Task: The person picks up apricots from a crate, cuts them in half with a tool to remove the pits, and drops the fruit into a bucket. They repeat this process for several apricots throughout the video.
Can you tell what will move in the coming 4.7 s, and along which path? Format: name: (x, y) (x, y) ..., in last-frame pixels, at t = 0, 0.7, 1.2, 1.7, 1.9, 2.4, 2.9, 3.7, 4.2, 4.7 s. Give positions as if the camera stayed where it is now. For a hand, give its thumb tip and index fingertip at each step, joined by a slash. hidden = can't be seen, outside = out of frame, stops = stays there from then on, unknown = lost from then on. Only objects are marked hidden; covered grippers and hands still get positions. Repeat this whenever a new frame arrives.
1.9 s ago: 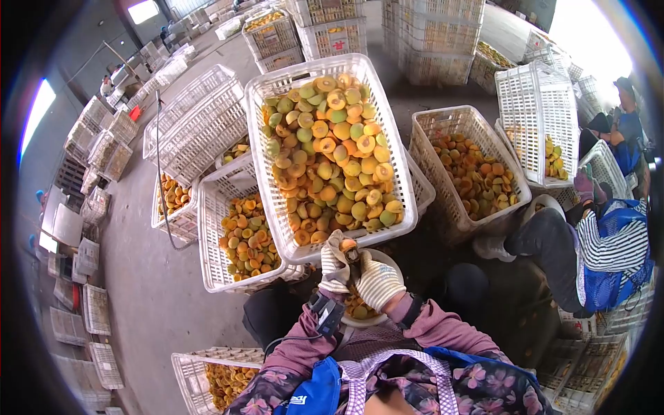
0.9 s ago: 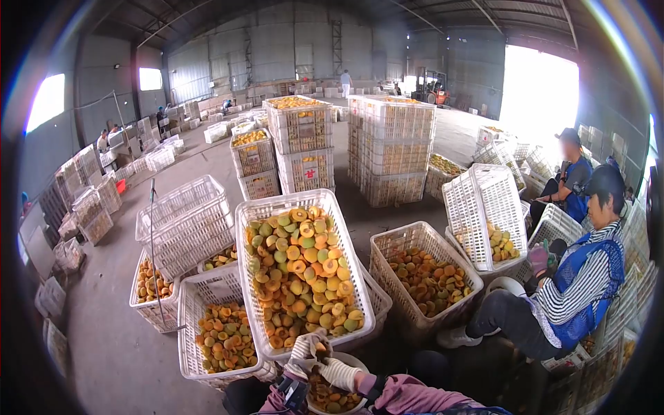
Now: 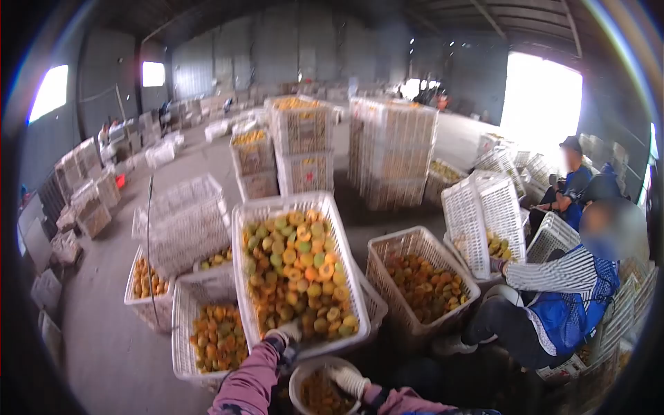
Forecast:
small pitting knife: hidden (321, 347) (318, 362) (323, 393) (329, 386) (320, 344) (318, 356) (322, 383) (317, 370) (323, 390)
apricot half: hidden hidden hidden hidden hidden (317, 337) (314, 342) (277, 348) (318, 363) (231, 319)
left hand: (298, 335)/(301, 326) (310, 335)/(312, 328) (314, 340)/(318, 343) (291, 311)/(288, 305) (300, 326)/(294, 319) (298, 326)/(307, 324) (310, 346)/(304, 329) (268, 335)/(283, 337) (312, 352)/(320, 350) (241, 325)/(253, 319)
right hand: (326, 368)/(324, 365) (319, 352)/(327, 347) (311, 365)/(309, 364) (320, 380)/(319, 392) (323, 375)/(322, 386) (317, 350)/(321, 343) (317, 360)/(322, 356) (316, 378)/(318, 388) (320, 371)/(319, 381) (324, 397)/(322, 390)

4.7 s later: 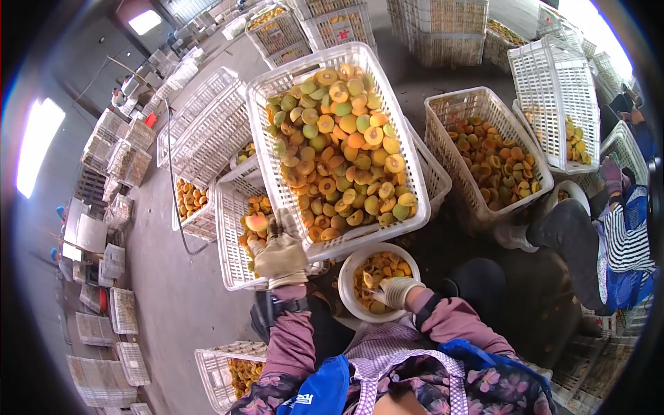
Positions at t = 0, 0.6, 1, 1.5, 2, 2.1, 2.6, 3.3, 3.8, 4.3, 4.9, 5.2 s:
small pitting knife: (371, 292) (361, 247) (363, 259) (362, 264) (372, 298) (367, 298) (372, 243) (365, 265) (373, 290) (376, 294) (368, 257) (372, 264)
apricot half: hidden (355, 230) (355, 243) (363, 248) (252, 222) hidden hidden hidden hidden hidden hidden hidden
apricot half: hidden hidden hidden hidden hidden hidden (368, 230) (359, 246) (269, 224) hidden hidden hidden
left hand: (270, 226)/(282, 216) (343, 224)/(350, 221) (336, 227)/(351, 230) (348, 239)/(362, 243) (296, 205)/(299, 193) (326, 192)/(322, 183) (357, 226)/(364, 214) (339, 229)/(356, 227) (326, 219)/(333, 219) (348, 224)/(344, 213) (346, 239)/(362, 230) (345, 247)/(358, 236)
right hand: (372, 301)/(371, 291) (359, 254)/(358, 249) (361, 257)/(367, 248) (357, 270)/(362, 266) (368, 299)/(374, 293) (369, 300)/(378, 294) (373, 243)/(374, 236) (364, 262)/(373, 254) (369, 280)/(370, 294) (371, 277)/(376, 294) (366, 259)/(370, 247) (370, 269)/(372, 258)

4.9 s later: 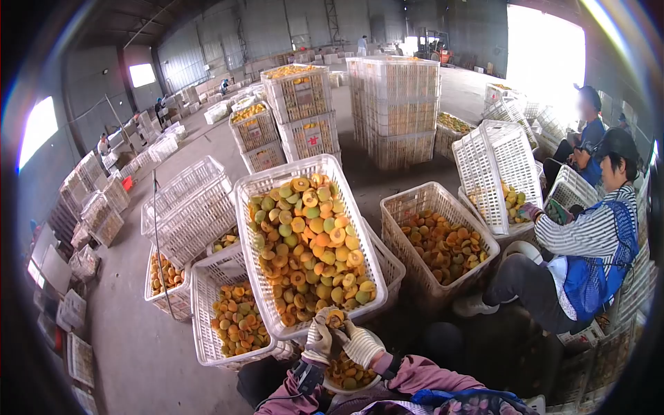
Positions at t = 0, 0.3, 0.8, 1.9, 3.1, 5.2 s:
small pitting knife: (338, 332) (342, 337) (339, 339) (334, 360) (344, 339) (347, 367)
apricot half: (335, 317) (334, 325) (335, 330) (312, 333) hidden hidden
left hand: (319, 316)/(332, 309) (318, 323)/(328, 315) (322, 325)/(334, 323) (315, 330)/(307, 320) (327, 321)/(339, 318) (336, 297)/(329, 290)
right hand: (337, 333)/(339, 324) (341, 341)/(341, 333) (341, 343)/(344, 330) (332, 362)/(332, 372) (346, 345)/(345, 338) (345, 351)/(342, 361)

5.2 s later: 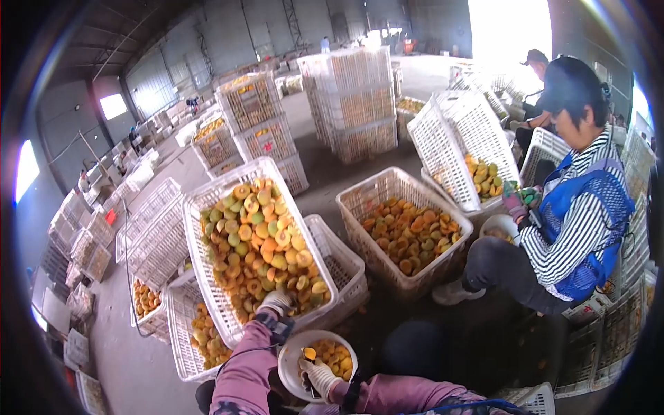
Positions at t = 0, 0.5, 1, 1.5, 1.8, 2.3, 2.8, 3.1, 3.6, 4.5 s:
small pitting knife: (306, 375) (297, 364) (295, 359) (296, 366) (297, 369) hidden hidden hidden (300, 348) (297, 366)
apricot half: hidden (275, 322) (288, 344) (290, 353) (293, 357) hidden hidden hidden hidden hidden
apricot half: hidden hidden hidden hidden hidden hidden hidden hidden (295, 338) (294, 354)
left hand: (291, 302)/(285, 296) (274, 320)/(275, 312) (274, 339)/(280, 332) (280, 343)/(288, 345) (284, 348)/(290, 350) (249, 302)/(248, 296) (280, 314)/(274, 305) (282, 313)/(278, 303) (284, 328)/(292, 325) (292, 342)/(297, 345)
right hand: (301, 359)/(300, 369) (294, 360)/(291, 355) (294, 355)/(296, 354) (294, 368)/(296, 364) (291, 373)/(291, 378) (296, 365)/(288, 377) (300, 357)/(295, 368) (309, 352)/(302, 360) (298, 353)/(300, 350) (290, 369)/(295, 371)

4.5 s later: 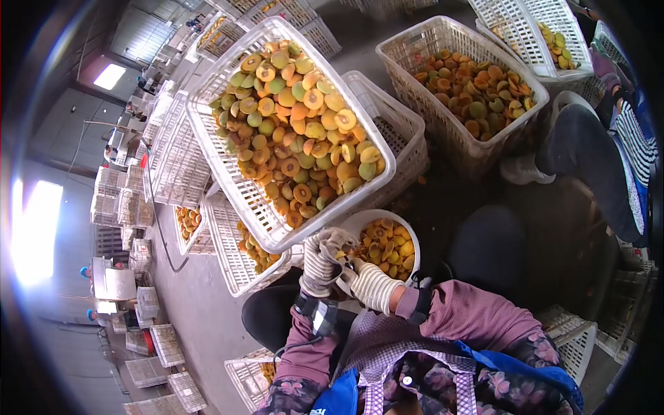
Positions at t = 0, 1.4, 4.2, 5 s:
small pitting knife: (348, 265) (349, 245) (351, 244) (346, 255)
apricot half: hidden hidden (331, 220) (333, 244)
left hand: (339, 237)/(345, 239) (334, 226)/(330, 211) (318, 214)/(323, 205) (314, 233)/(335, 232)
right hand: (339, 271)/(346, 271) (345, 258)/(347, 245) (348, 257)/(344, 247) (342, 257)/(340, 248)

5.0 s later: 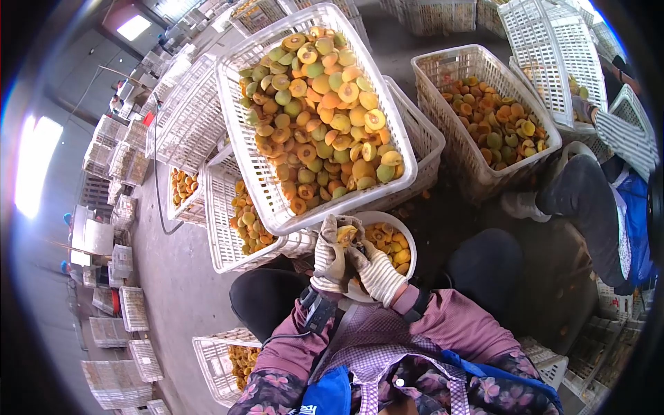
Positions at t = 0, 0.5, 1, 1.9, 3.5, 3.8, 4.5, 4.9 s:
small pitting knife: (354, 250) (348, 265) (347, 261) (356, 242) (343, 286) (348, 254) (351, 256) (349, 268)
apricot half: (347, 236) (346, 257) hidden hidden hidden hidden hidden hidden
apricot half: hidden hidden hidden (350, 227) (241, 218) hidden hidden hidden
apricot half: hidden hidden hidden hidden hidden hidden (342, 239) (340, 256)
left hand: (330, 221)/(350, 224) (342, 234)/(349, 247) (306, 174)/(306, 172) (334, 216)/(344, 205) (237, 221)/(250, 207) (312, 195)/(310, 192) (329, 237)/(333, 224) (337, 245)/(340, 243)
right hand: (351, 250)/(348, 242) (341, 273)/(339, 267) (345, 260)/(346, 277) (352, 244)/(355, 238) (338, 276)/(338, 293) (345, 252)/(344, 269) (346, 259)/(353, 247) (339, 273)/(340, 267)

